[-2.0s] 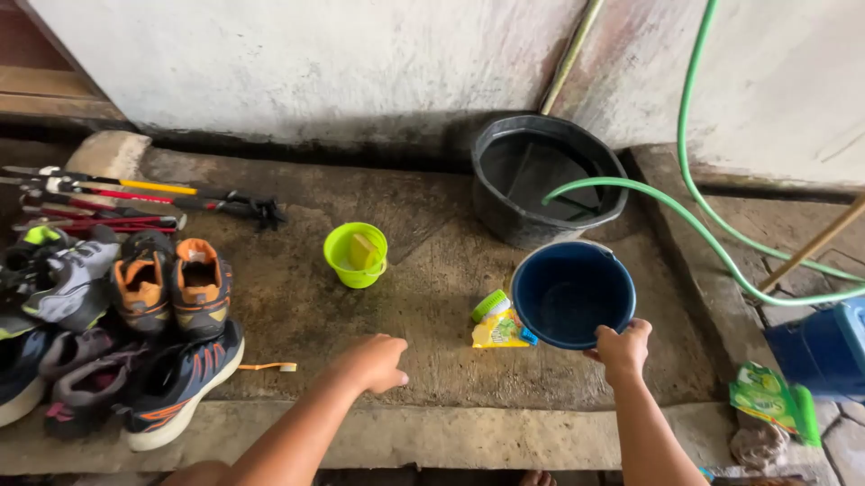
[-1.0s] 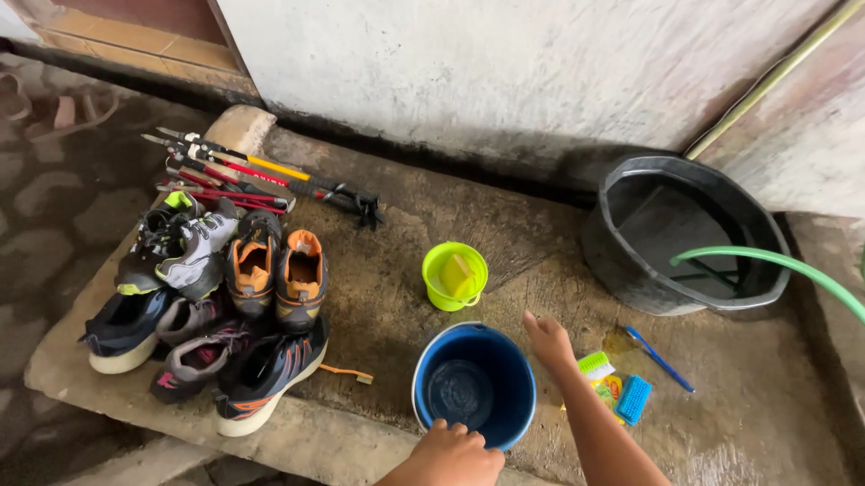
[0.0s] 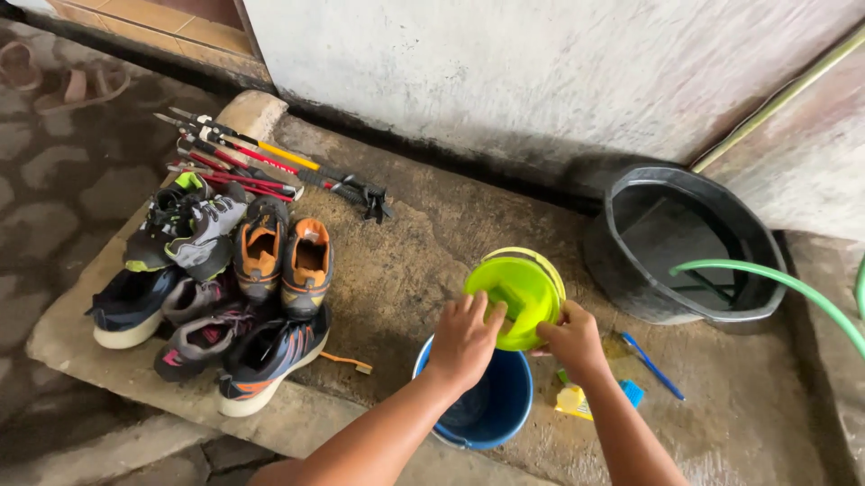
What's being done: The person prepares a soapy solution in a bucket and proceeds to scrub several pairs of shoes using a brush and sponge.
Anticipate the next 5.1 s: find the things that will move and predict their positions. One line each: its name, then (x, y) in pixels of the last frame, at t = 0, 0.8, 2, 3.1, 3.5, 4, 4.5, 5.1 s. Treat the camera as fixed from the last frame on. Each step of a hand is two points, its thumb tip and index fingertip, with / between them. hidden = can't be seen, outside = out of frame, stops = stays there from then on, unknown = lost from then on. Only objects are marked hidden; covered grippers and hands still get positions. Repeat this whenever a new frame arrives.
blue plastic bucket: (476, 397) (476, 397) (476, 397) (476, 397) (511, 382) (518, 373) stops
small lime green bucket: (514, 298) (517, 327) (704, 247) (694, 242) (653, 295) (599, 347) (604, 330) (611, 302)
yellow and green sponge: (500, 308) (464, 354) (474, 356) (506, 348) (539, 340) (528, 370) (530, 370) (564, 372)
left hand: (487, 325)/(499, 305) (448, 365)/(444, 357) (461, 350)/(452, 358) (481, 356)/(471, 364) (513, 348)/(503, 342) (495, 353)/(494, 359) (489, 355)/(488, 351) (477, 357)/(471, 347)
right hand: (537, 329)/(550, 328) (546, 371)/(551, 376) (717, 271)/(728, 275) (714, 262)/(720, 262) (687, 319)/(691, 314) (633, 365)/(645, 365) (634, 350)/(637, 347) (644, 334)/(644, 347)

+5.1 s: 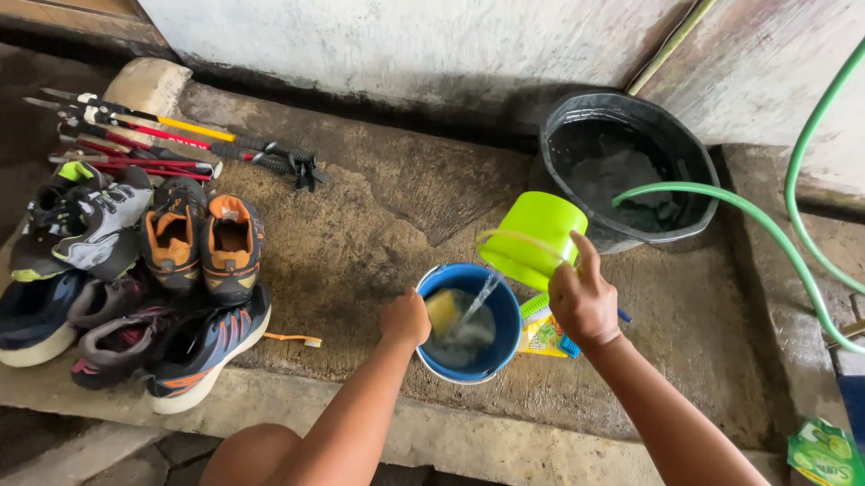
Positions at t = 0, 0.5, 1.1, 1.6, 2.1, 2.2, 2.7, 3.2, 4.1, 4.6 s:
small lime green bucket: (532, 240) (526, 267) (508, 263) (508, 263) (508, 263) (508, 263) (508, 263) (514, 238) (615, 164) (545, 243)
yellow and green sponge: (442, 312) (442, 312) (442, 312) (485, 319) (512, 323) (558, 323) (607, 393) stops
left hand: (417, 313)/(411, 304) (422, 355)/(409, 352) (404, 356)/(382, 342) (406, 356)/(395, 330) (409, 353)/(397, 324) (409, 353)/(396, 323) (429, 343)/(412, 323) (403, 336)/(399, 338) (401, 332)/(404, 340) (404, 342)/(409, 341)
right hand: (564, 268)/(565, 280) (546, 279)/(559, 289) (527, 268)/(557, 254) (453, 359)/(445, 321) (516, 330)/(516, 288) (555, 324)/(556, 287) (571, 310)/(576, 310) (543, 248)/(545, 250) (635, 191)/(642, 190) (592, 261)/(598, 267)

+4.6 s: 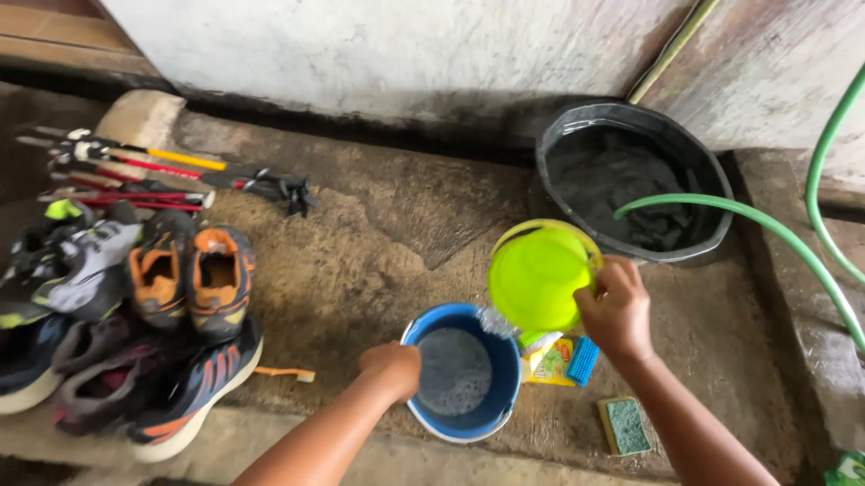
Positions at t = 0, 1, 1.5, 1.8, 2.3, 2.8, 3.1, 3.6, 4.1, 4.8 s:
small lime green bucket: (543, 277) (585, 425) (591, 451) stops
blue detergent packet: hidden outside outside outside outside outside outside outside (534, 444) (525, 433)
left hand: (398, 383)/(404, 380) (434, 438)/(424, 389) (432, 461)/(424, 406) unknown
right hand: (596, 293)/(602, 301) (587, 464)/(603, 452) outside outside outside outside outside (533, 459)/(550, 415) (517, 395)/(528, 389) (519, 380)/(529, 378)

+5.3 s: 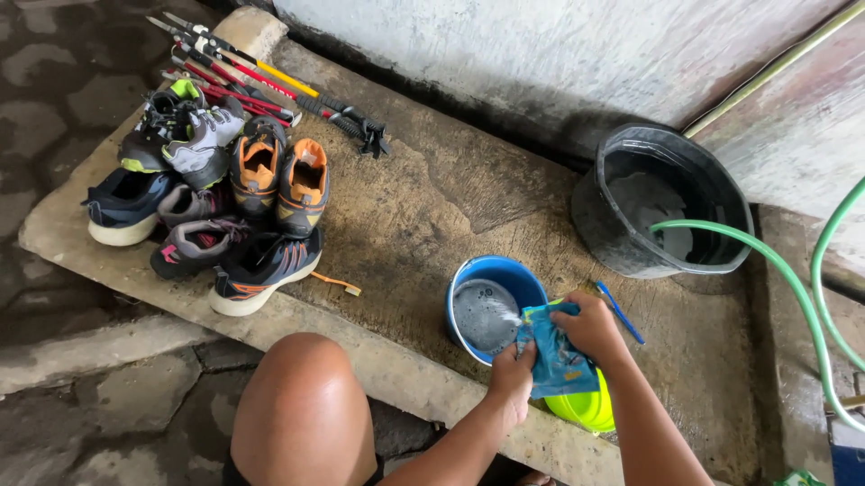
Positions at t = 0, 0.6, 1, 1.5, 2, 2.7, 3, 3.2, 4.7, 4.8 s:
blue detergent packet: (557, 350) (555, 352) (556, 352) (551, 350) (582, 377) outside outside outside hidden hidden
left hand: (530, 339)/(541, 341) (525, 338)/(539, 348) (524, 336)/(539, 350) (522, 335)/(537, 349) (557, 352)/(550, 341) (464, 337)/(454, 332) (491, 367)/(496, 378) (508, 389)/(490, 394) (446, 315)/(433, 308) (446, 339)/(434, 329)
right hand: (557, 314)/(563, 314) (555, 315)/(560, 316) (556, 316)/(560, 316) (560, 313)/(563, 314) (611, 367)/(619, 357) outside outside outside (473, 327)/(475, 327) (467, 333)/(470, 333)

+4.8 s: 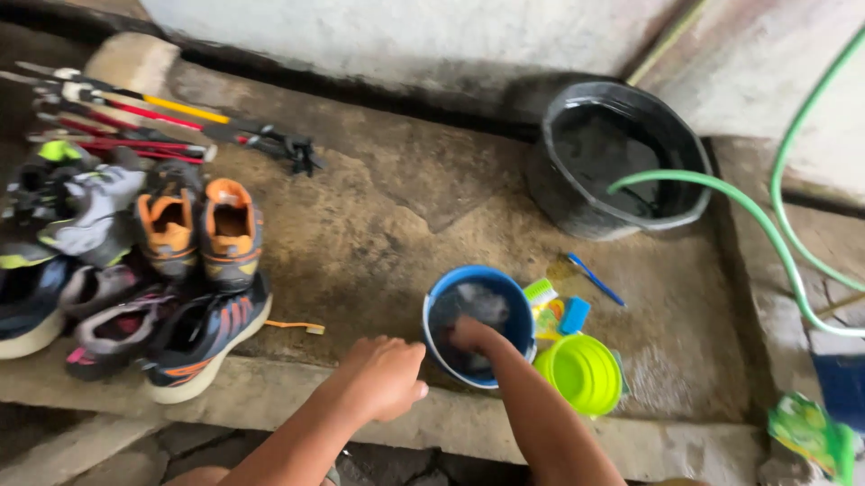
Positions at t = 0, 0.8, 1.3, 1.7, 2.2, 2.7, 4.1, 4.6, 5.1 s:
small lime green bucket: (581, 375) (581, 375) (581, 324) (537, 272) (548, 253) (595, 319) (586, 377) stops
left hand: (422, 387)/(408, 377) (452, 386)/(443, 366) (435, 382)/(427, 361) (432, 373)/(423, 359) (423, 357)/(418, 344) (426, 358)/(420, 323) (416, 380)/(423, 371) (425, 389)/(421, 374) (425, 395)/(418, 381)
right hand: (452, 341)/(455, 340) (604, 339)/(598, 336) (616, 331)/(621, 332) (568, 301)/(577, 303) (576, 298)/(580, 312) (636, 329)/(640, 325) (454, 330)/(458, 317) (450, 325)/(463, 310) (460, 340)/(470, 338)

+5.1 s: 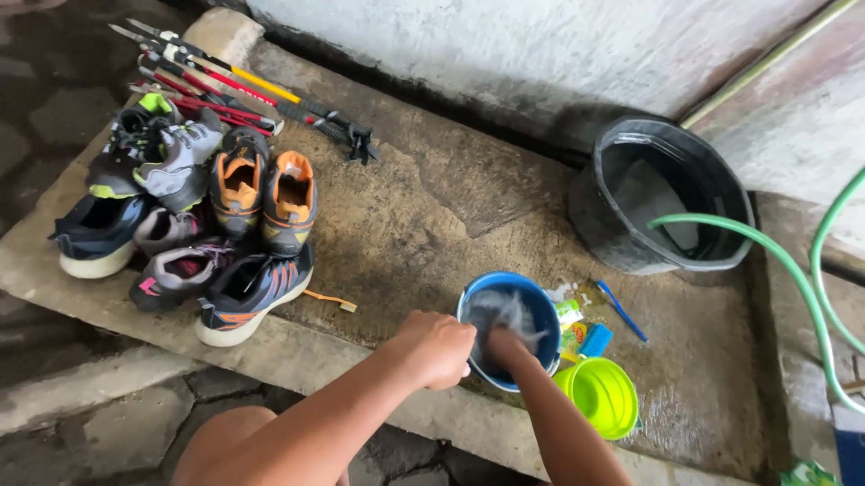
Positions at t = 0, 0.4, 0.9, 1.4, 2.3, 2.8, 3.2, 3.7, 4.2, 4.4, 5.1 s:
blue plastic bucket: (508, 329) (512, 330) (514, 329) (518, 336) (540, 311) (710, 335) (727, 408) (730, 416) stops
yellow soap pouch: (572, 340) (572, 340) (572, 340) (572, 340) (572, 340) (572, 340) (572, 340) (572, 340) (572, 340) (576, 339) (590, 323)
left hand: (462, 368)/(455, 355) (463, 367)/(455, 356) (457, 368)/(455, 347) (458, 347)/(447, 329) (485, 370)/(466, 345) (477, 362)/(458, 336) (472, 368)/(454, 343) (561, 346)/(546, 334) (562, 332)/(548, 333) (564, 343)/(555, 336) (548, 318)/(552, 322)
right hand: (482, 339)/(490, 338) (472, 330)/(483, 313) (501, 344)/(501, 308) (558, 376)/(584, 346) (559, 353)/(561, 350) (704, 376)/(709, 380) (714, 436)/(713, 448) (640, 423)/(647, 420) (616, 384)/(630, 377) (604, 383)/(623, 375) (614, 332)/(629, 325)

